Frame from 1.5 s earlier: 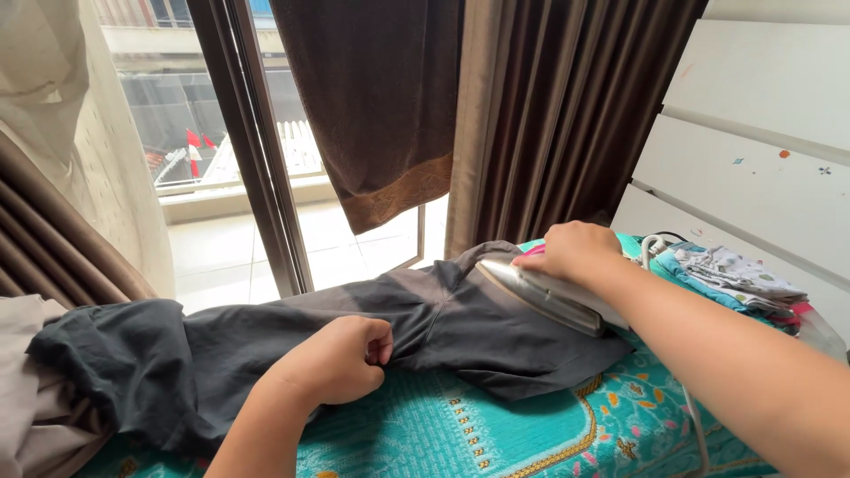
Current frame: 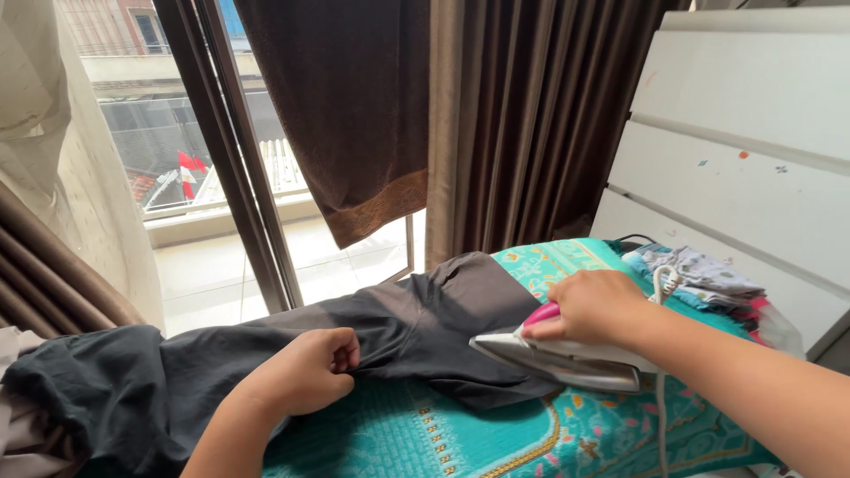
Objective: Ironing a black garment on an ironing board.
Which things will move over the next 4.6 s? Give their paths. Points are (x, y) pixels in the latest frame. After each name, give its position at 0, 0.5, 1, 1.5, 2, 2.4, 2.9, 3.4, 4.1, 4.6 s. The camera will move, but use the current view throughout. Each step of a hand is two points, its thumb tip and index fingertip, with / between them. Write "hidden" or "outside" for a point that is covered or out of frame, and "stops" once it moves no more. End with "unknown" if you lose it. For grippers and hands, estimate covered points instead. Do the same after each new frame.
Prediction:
white and pink iron: (564, 353) (612, 267) (629, 270) (628, 279) stops
black garment: (305, 348) (339, 341) (358, 352) (360, 319) (353, 230) (330, 172) (450, 240) (463, 409) (495, 341) (510, 337)
left hand: (345, 385)/(346, 374) (367, 392)/(362, 379) (357, 400)/(348, 382) (345, 272)/(326, 286) (298, 208)/(279, 204) (234, 28)/(222, 13) (548, 128)/(531, 138) outside (388, 274)/(402, 269) (451, 278)/(468, 254)
right hand: (527, 339)/(564, 319) (579, 240)/(618, 243) (582, 286)/(596, 278) (498, 357)/(489, 329) (456, 125)/(448, 123) (416, 125)/(439, 38) (584, 60)/(599, 36) (565, 269)/(545, 312) (585, 197)/(572, 210) (665, 245)/(647, 259)

